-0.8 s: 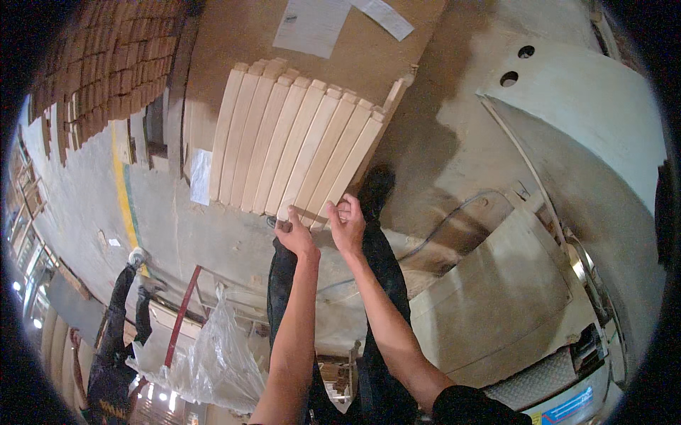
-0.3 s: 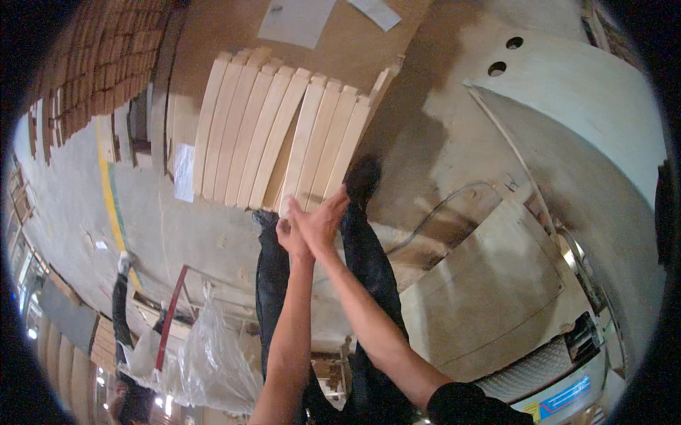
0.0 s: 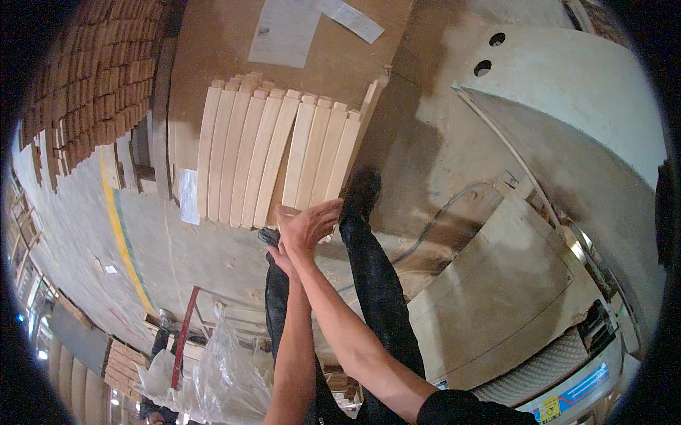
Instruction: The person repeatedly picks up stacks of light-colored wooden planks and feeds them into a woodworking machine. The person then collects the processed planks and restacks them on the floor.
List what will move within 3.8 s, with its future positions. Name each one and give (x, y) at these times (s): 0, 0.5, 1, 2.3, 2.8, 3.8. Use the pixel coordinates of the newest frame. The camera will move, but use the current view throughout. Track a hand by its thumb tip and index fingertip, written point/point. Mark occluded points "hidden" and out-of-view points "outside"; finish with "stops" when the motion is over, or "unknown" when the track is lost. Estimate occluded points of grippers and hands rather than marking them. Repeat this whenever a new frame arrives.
bundle of light wooden planks: (318, 158) (324, 194) (296, 213) outside outside (510, 397)
left hand: (265, 246)/(286, 228) (265, 229)/(301, 219) (219, 222)/(287, 145) outside outside (491, 384)/(477, 384)
right hand: (281, 207)/(340, 201) (291, 257)/(347, 222) (309, 301)/(366, 242) outside outside (512, 390)/(499, 400)

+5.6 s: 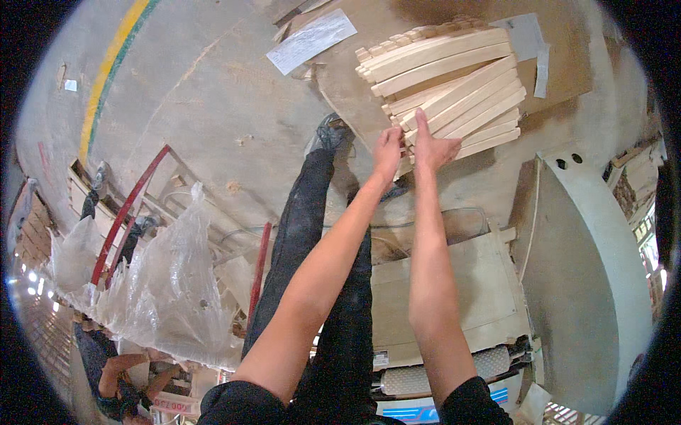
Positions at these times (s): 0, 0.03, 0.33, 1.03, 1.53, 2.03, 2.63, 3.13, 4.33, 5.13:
bundle of light wooden planks: (464, 102) (463, 103) (462, 113) (495, 412) (430, 420) (431, 409) (432, 402) (437, 416) hidden hidden
pair of light wooden planks: (438, 60) (438, 60) (438, 60) (438, 60) (438, 60) (438, 60) (438, 60) (438, 60) (456, 87) (454, 91)
light wooden plank: (481, 145) (481, 145) (481, 145) (481, 145) (481, 145) (481, 145) (481, 145) (481, 145) (470, 149) (463, 153)
left hand: (395, 128)/(403, 132) (393, 128)/(402, 133) (379, 120)/(385, 122) (479, 359)/(468, 357) (428, 373)/(414, 373) (427, 366)/(420, 369) (430, 369)/(416, 361) (415, 237)/(411, 243) (414, 132)/(411, 97) (414, 138)/(410, 105)
right hand: (418, 114)/(460, 143) (416, 111)/(465, 144) (417, 124)/(466, 150) (435, 377)/(448, 387) (428, 389)/(408, 395) (428, 380)/(409, 384) (425, 376)/(409, 379) (423, 316)/(429, 309) (447, 144)/(466, 153) (455, 147)/(467, 152)

